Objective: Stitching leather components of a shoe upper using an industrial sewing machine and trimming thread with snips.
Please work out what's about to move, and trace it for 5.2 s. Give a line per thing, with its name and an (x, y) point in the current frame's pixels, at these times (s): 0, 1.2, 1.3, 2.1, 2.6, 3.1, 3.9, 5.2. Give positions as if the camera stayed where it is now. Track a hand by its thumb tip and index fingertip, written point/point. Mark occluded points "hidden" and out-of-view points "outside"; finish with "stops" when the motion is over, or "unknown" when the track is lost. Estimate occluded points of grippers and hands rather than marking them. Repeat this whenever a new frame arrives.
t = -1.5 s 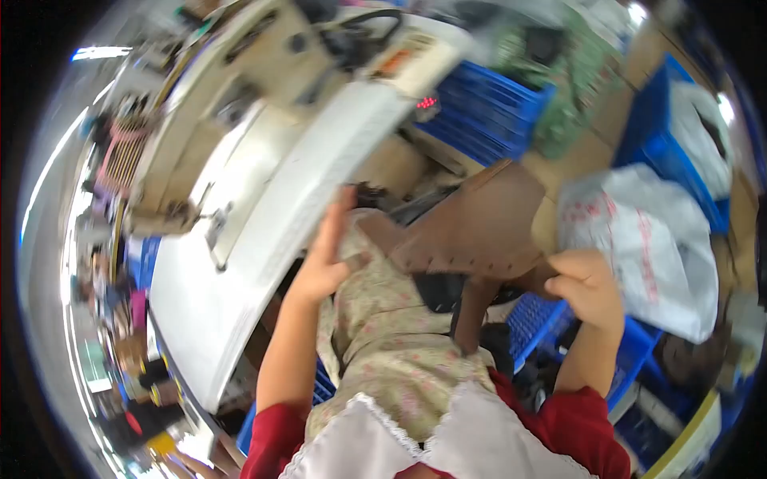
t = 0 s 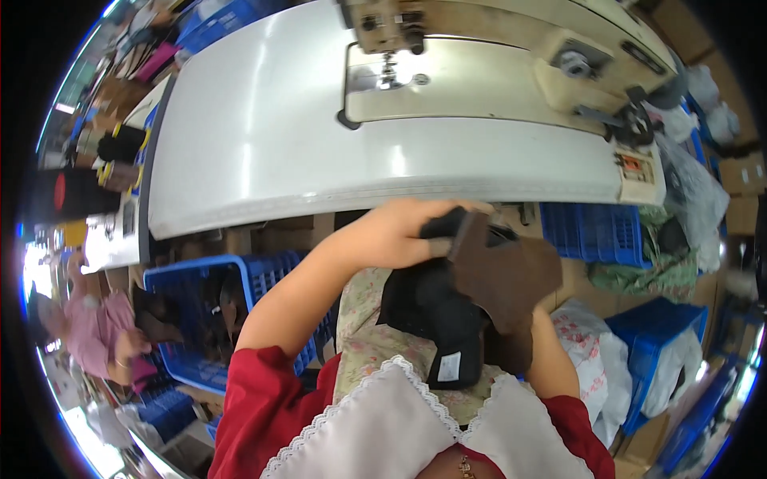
brown leather shoe upper with black lining: (473, 293) (463, 312) (457, 305) (384, 257) (350, 220) (333, 231) (380, 207) (321, 214)
curved black strip: hidden hidden hidden hidden (633, 144) (636, 145) (694, 221) (435, 165)
left hand: (448, 247)/(483, 209) (461, 263)/(482, 239) (452, 259)/(473, 235) (333, 193)/(354, 181) (319, 167)/(329, 160) (305, 175)/(318, 172) (337, 160)/(346, 143) (313, 182)/(343, 137)
right hand: (489, 247)/(476, 241) (459, 299)/(446, 299) (452, 301)/(439, 301) (472, 278)/(457, 278) (639, 127)/(650, 131) (643, 129)/(651, 134) (689, 239)/(702, 228) (416, 191)/(417, 173)

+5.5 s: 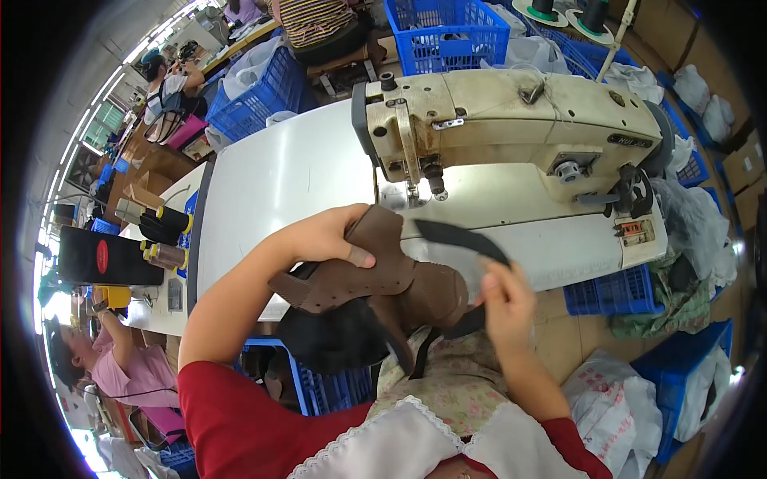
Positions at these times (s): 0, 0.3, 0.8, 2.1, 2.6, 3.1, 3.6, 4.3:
brown leather shoe upper with black lining: (369, 295) (353, 317) (333, 325) (387, 269) (399, 272) (391, 275) (392, 277) (397, 273)
curved black strip: (494, 255) (502, 200) (439, 245) (445, 240) (442, 240) (435, 247) (435, 245) (491, 253)
left hand: (373, 273)/(384, 228) (360, 295)/(369, 260) (334, 299)/(340, 255) (376, 221)/(376, 207) (407, 287)/(401, 262) (393, 231)/(380, 208) (398, 219)/(374, 212) (404, 219)/(379, 226)
right hand: (483, 276)/(482, 261) (497, 202)/(492, 189) (441, 265)/(431, 254) (446, 271)/(461, 226) (438, 267)/(458, 229) (436, 267)/(457, 236) (439, 253)/(459, 247) (463, 228)/(454, 221)

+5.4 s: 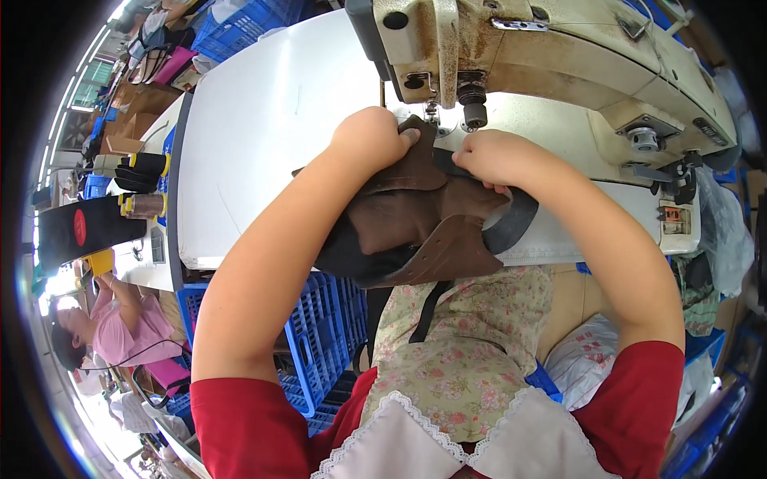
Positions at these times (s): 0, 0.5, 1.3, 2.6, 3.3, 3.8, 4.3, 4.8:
brown leather shoe upper with black lining: (405, 216) (409, 217) (413, 220) (422, 204) (424, 203) (427, 204) (426, 202) (421, 202)
curved black strip: (520, 208) (511, 218) (507, 222) (517, 182) (516, 189) (510, 186) stops
left hand: (417, 134)/(383, 143) (418, 136)/(383, 149) (416, 136)/(385, 149) (416, 116)/(386, 130) (415, 120)/(390, 131) (416, 118)/(387, 137) (415, 117)/(387, 134) (419, 147)/(401, 135)
right hand: (457, 161)/(473, 176) (455, 151)/(470, 154) (443, 151)/(467, 154) (442, 131)/(459, 121) (451, 123)/(462, 125) (445, 131)/(466, 129) stops

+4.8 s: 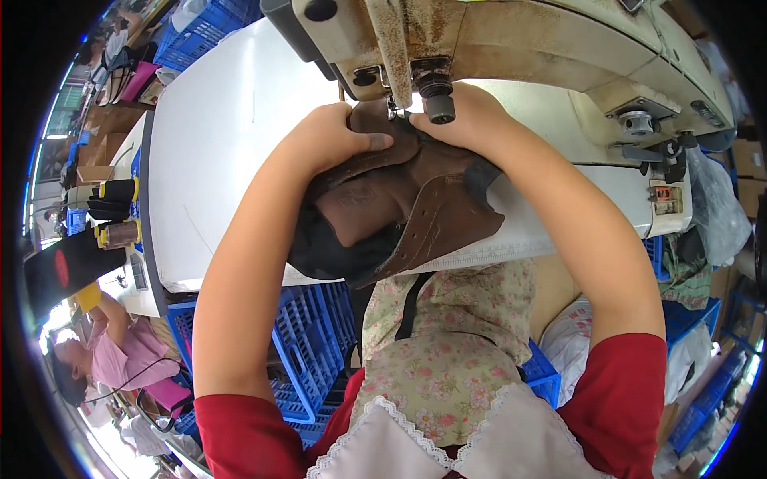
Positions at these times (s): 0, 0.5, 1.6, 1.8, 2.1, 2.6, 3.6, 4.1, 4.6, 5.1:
brown leather shoe upper with black lining: (393, 201) (388, 202) (390, 192) (389, 190) (389, 184) (384, 178) (368, 166) (374, 170) (327, 160) (327, 171)
curved black strip: (482, 175) (476, 165) (478, 163) (478, 161) (478, 158) (474, 150) (447, 149) (455, 132) (440, 127) (448, 142)
left hand: (386, 143)/(367, 131) (384, 148)/(369, 128) (387, 139)/(357, 120) (387, 139)/(357, 117) (389, 133)/(360, 119) (374, 134)/(366, 110) (373, 132)/(360, 99) (330, 157)/(328, 145) (421, 167)/(403, 158) (423, 156)/(412, 136)
right hand: (419, 123)/(430, 118) (420, 121)/(425, 112) (410, 121)/(434, 113) (409, 119)/(436, 113) (408, 117)/(436, 112) (425, 124)/(440, 108) (410, 125)/(438, 111) (475, 126)/(454, 107) (457, 97)/(442, 98) (456, 145)/(439, 133)

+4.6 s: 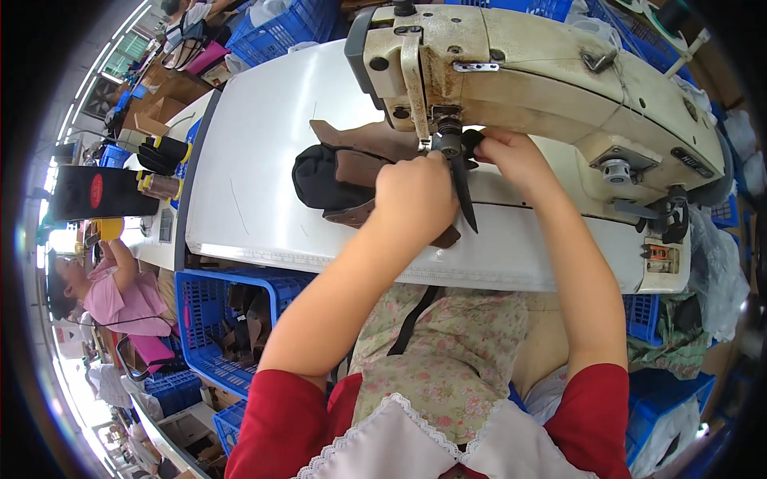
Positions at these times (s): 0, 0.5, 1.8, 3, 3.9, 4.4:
brown leather shoe upper with black lining: (366, 174) (363, 184) (359, 169) (356, 150) (353, 146) (355, 142)
curved black strip: (463, 168) (467, 181) (459, 194) (447, 192) (433, 190) (435, 193)
left hand: (440, 197)/(427, 187) (444, 189)/(438, 171) (433, 197)/(435, 181) (416, 192)/(426, 181) (417, 189)/(423, 188) (413, 195)/(422, 183)
right hand: (480, 144)/(469, 143) (472, 184)/(461, 173) (469, 196)/(454, 179) (456, 199)/(443, 172) (456, 201)/(443, 177) (446, 209)/(439, 176)

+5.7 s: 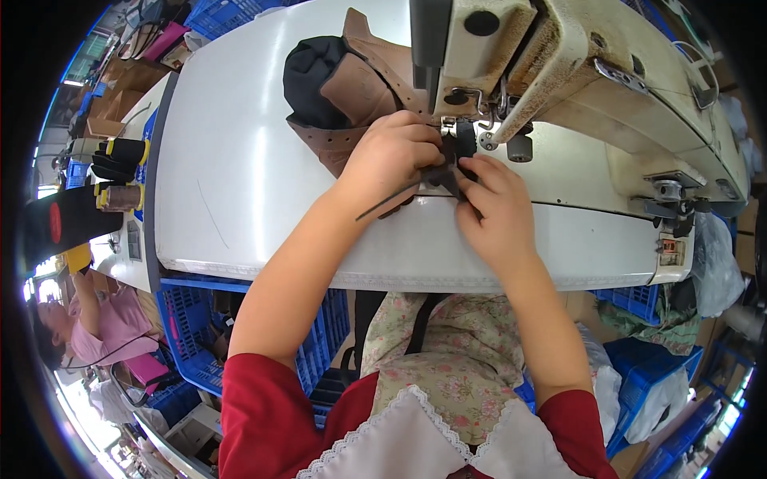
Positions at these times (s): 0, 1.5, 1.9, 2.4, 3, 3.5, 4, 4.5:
brown leather shoe upper with black lining: (356, 98) (352, 73) (353, 70) (351, 67) (350, 69) (346, 67) (333, 74) (331, 72)
curved black strip: (443, 175) (435, 165) (434, 182) (434, 175) (433, 172) (430, 166) (429, 160) (429, 158)
left hand: (417, 168)/(436, 159) (407, 135)/(434, 130) (397, 151)/(423, 154) (395, 154)/(418, 154) (396, 154)/(420, 153) (399, 149)/(421, 146) (402, 147)/(427, 138) (395, 145)/(420, 141)
right hand: (467, 202)/(457, 176) (446, 192)/(445, 173) (446, 204)/(446, 176) (443, 212)/(444, 178) (446, 208)/(446, 174) (442, 202)/(446, 164) (444, 197)/(451, 156) (439, 197)/(449, 163)

